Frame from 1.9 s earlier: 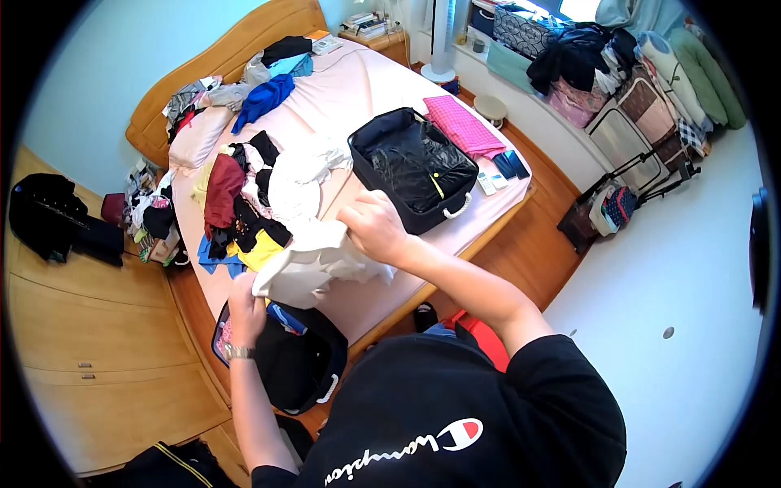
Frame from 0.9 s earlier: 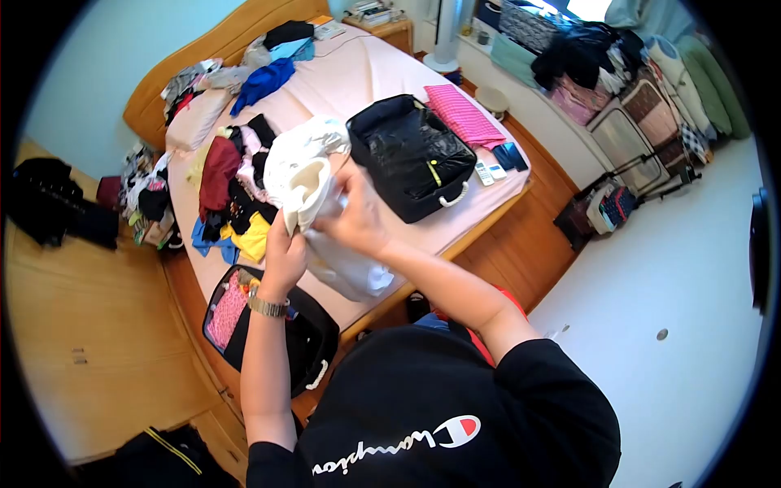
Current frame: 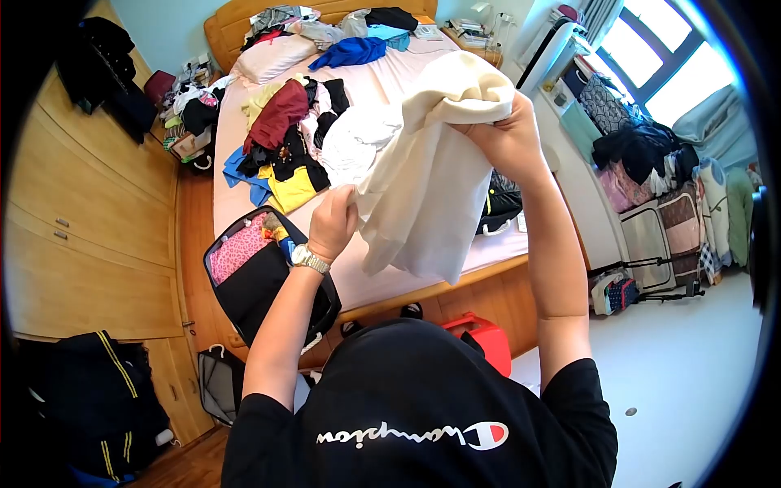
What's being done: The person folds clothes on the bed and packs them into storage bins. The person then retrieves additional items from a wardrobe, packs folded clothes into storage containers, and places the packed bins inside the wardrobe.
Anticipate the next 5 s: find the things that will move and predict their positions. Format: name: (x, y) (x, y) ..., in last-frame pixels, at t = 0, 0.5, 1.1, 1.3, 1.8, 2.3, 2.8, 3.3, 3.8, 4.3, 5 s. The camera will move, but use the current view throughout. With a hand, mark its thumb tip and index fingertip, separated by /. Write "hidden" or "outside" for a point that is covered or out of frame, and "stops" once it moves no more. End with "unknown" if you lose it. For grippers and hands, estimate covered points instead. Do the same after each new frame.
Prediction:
cream white garment: (427, 165) (430, 154) (426, 176) (409, 207) (447, 334) (382, 327) (392, 303) (422, 300) (392, 295) (334, 277) (295, 312)
left hand: (354, 202)/(351, 188) (402, 262)/(391, 243) (297, 185)/(301, 189) (254, 192)/(253, 192) (434, 291)/(435, 277) (433, 347)/(445, 338) (368, 307)/(382, 291) (410, 327)/(416, 279) (375, 292)/(383, 284) (315, 284)/(335, 271) (291, 326)/(290, 314)
right hand: (447, 119)/(448, 95) (427, 99)/(432, 74) (488, 98)/(495, 72) (521, 197)/(518, 167) (581, 331)/(548, 338) (404, 272)/(402, 257) (398, 305)/(389, 294) (380, 308)/(375, 297) (467, 289)/(458, 290) (345, 270)/(335, 272) (292, 300)/(292, 294)

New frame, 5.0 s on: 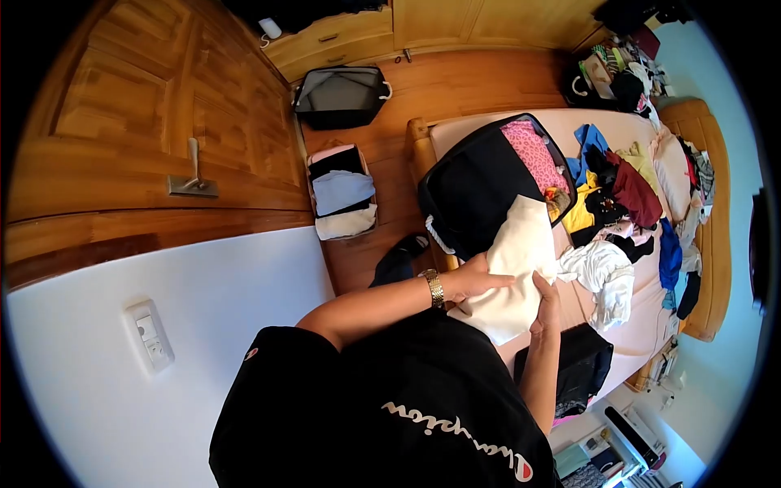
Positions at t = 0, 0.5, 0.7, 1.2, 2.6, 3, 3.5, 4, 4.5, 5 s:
cream white garment: (515, 268) (394, 244) (372, 240) (333, 166) (334, 169) (524, 136) stops
tan fabric storage bin with clothes: (342, 192) (342, 192) (342, 192) (342, 192) (342, 192) (344, 190) (344, 191) (349, 189) (351, 123) (392, 32)
left hand: (515, 279)/(516, 265) (391, 243)/(396, 241) (368, 240)/(374, 241) (335, 173)/(340, 173) (333, 180)/(313, 177) (333, 235)/(342, 229) (328, 234)/(337, 233) (329, 230)/(331, 230) (291, 150)/(278, 160) (313, 15)/(312, 18)
right hand: (534, 274)/(529, 262) (418, 268)/(420, 248) (403, 250)/(409, 239) (348, 169)/(359, 160) (342, 182)/(355, 161) (337, 144)/(347, 139) (328, 147)/(331, 144) (352, 146)/(350, 145) (381, 76)/(391, 81) (462, 33)/(472, 37)

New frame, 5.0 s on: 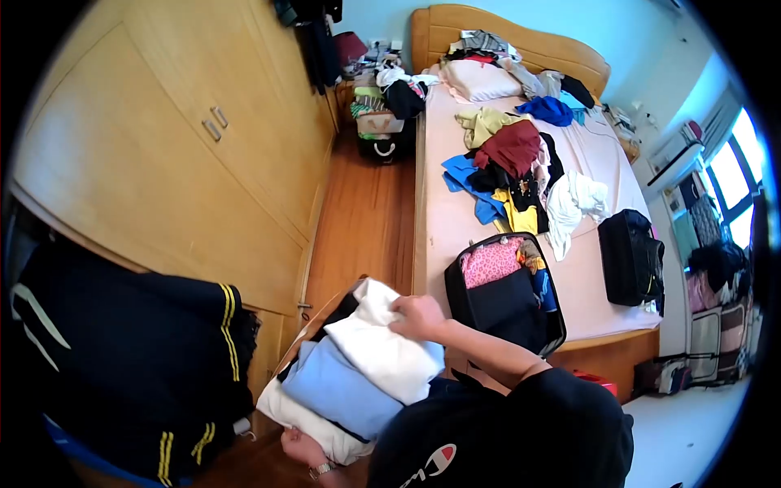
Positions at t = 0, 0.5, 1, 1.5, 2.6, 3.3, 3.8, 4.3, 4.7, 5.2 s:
tan fabric storage bin with clothes: (348, 372) (369, 231) (428, 154) (459, 162) stops
maroon garment: (512, 146) (512, 146) (512, 146) (512, 146) (512, 146) (512, 146) (512, 146) (527, 124) (513, 59) (495, 76)
left hand: (293, 430)/(298, 433) (312, 249)/(296, 252) (399, 124)/(386, 116) (456, 134)/(453, 126) (448, 145)/(469, 140) (448, 169)/(463, 167) (449, 156)/(470, 157) (451, 154)/(473, 153) (484, 125)/(493, 102) (423, 126)/(438, 143)
right hand: (395, 323)/(395, 311) (434, 230)/(444, 227) (451, 174)/(481, 186) (454, 173)/(478, 192) (439, 170)/(472, 180) (444, 184)/(468, 193) (509, 150)/(524, 154) (552, 136)/(557, 137) (550, 59)/(551, 59) (548, 45)/(557, 49)

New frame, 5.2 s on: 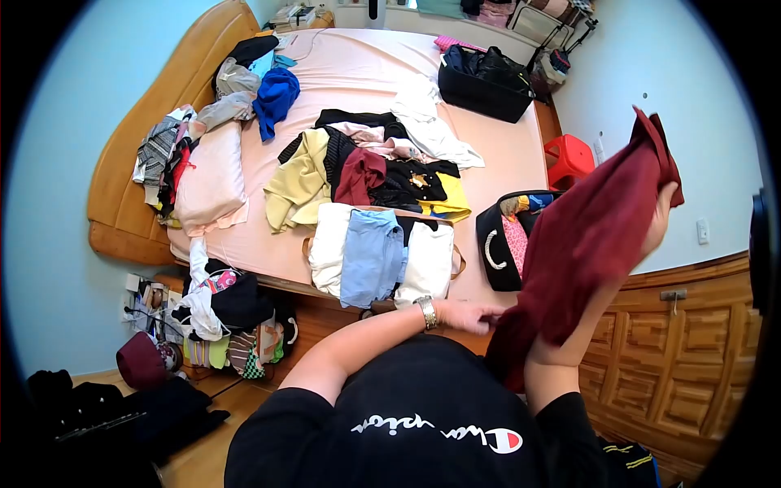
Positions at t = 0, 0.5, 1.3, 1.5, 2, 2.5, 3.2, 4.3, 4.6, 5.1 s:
maroon garment: (586, 244) (459, 197) (460, 181) (456, 129) (479, 180) (397, 254) (442, 229) (412, 223) (389, 258) (386, 251)
left hand: (488, 333)/(513, 316) (416, 194)/(432, 184) (467, 241)/(449, 172) (452, 151)/(447, 134) (361, 133)/(382, 106) (345, 285)/(349, 260) (333, 238)/(325, 215) (329, 287)/(339, 278) (357, 310)/(356, 307) (382, 299)/(379, 276)
right hand: (670, 186)/(647, 152) (507, 137)/(515, 121) (500, 140)/(513, 95) (573, 48)/(566, 15) unknown

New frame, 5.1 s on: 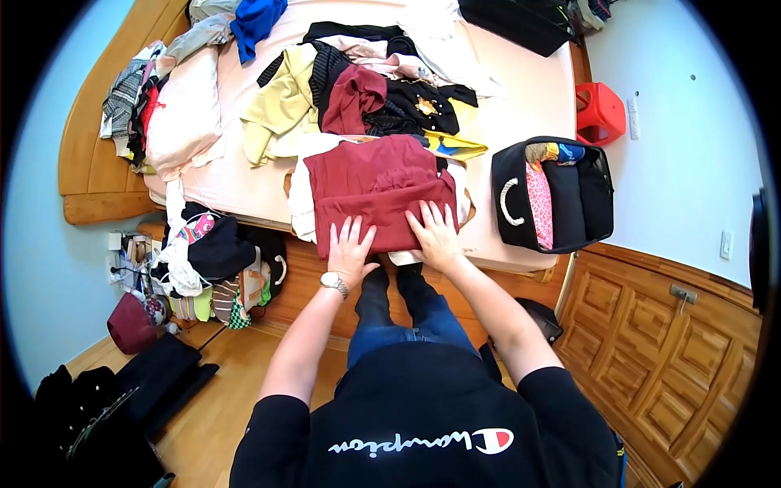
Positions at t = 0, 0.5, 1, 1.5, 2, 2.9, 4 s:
maroon garment: (381, 195) (380, 204) (398, 196) (458, 206) (386, 186) (385, 197) (385, 197)
maroon garment with black trim: (353, 99) (353, 99) (353, 99) (353, 99) (353, 99) (344, 102) (638, 110)
left hand: (374, 256)/(371, 228) (360, 246)/(357, 239) (368, 199)/(350, 191) (433, 263)/(418, 230) (379, 232)/(388, 207) (368, 226)/(385, 205) (523, 163)/(526, 102)
right hand: (418, 238)/(411, 212) (433, 219)/(433, 218) (402, 204)/(420, 211) (457, 205)/(470, 186) (383, 188)/(399, 143) (360, 91)/(374, 83) unknown

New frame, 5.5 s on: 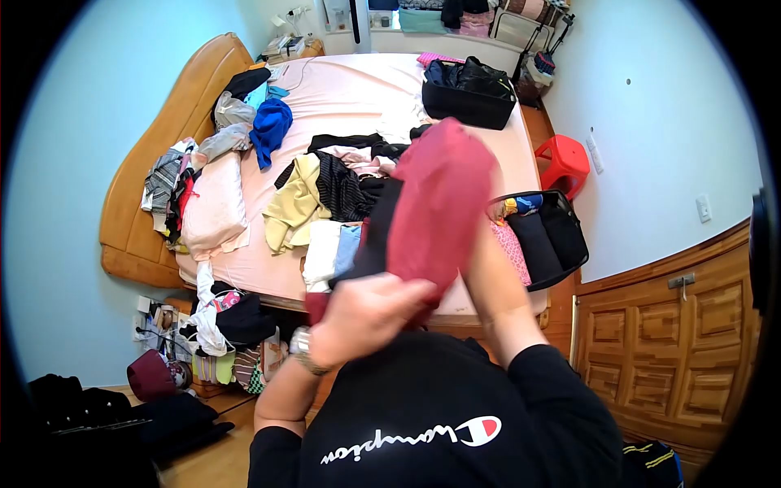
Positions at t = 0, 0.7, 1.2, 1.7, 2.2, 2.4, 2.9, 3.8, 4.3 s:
maroon garment with black trim: (427, 213) (411, 255) (349, 309) (359, 301) (340, 216) (360, 253) (364, 259) (366, 253) (361, 249)
left hand: (406, 305)/(413, 285) (355, 247)/(357, 238) (303, 312)/(288, 303) (300, 310)/(304, 297) (275, 254)/(280, 240) (326, 308)/(330, 301) (336, 264)/(327, 257) (365, 296)/(359, 270) (353, 289)/(354, 268)
right hand: (447, 149)/(450, 143) (420, 199)/(401, 193) (414, 282)/(413, 241) (405, 258)/(398, 258) (416, 214)/(407, 200) (430, 280)/(422, 270) (392, 234)/(396, 220) (375, 276)/(388, 259) (373, 289)/(368, 251)

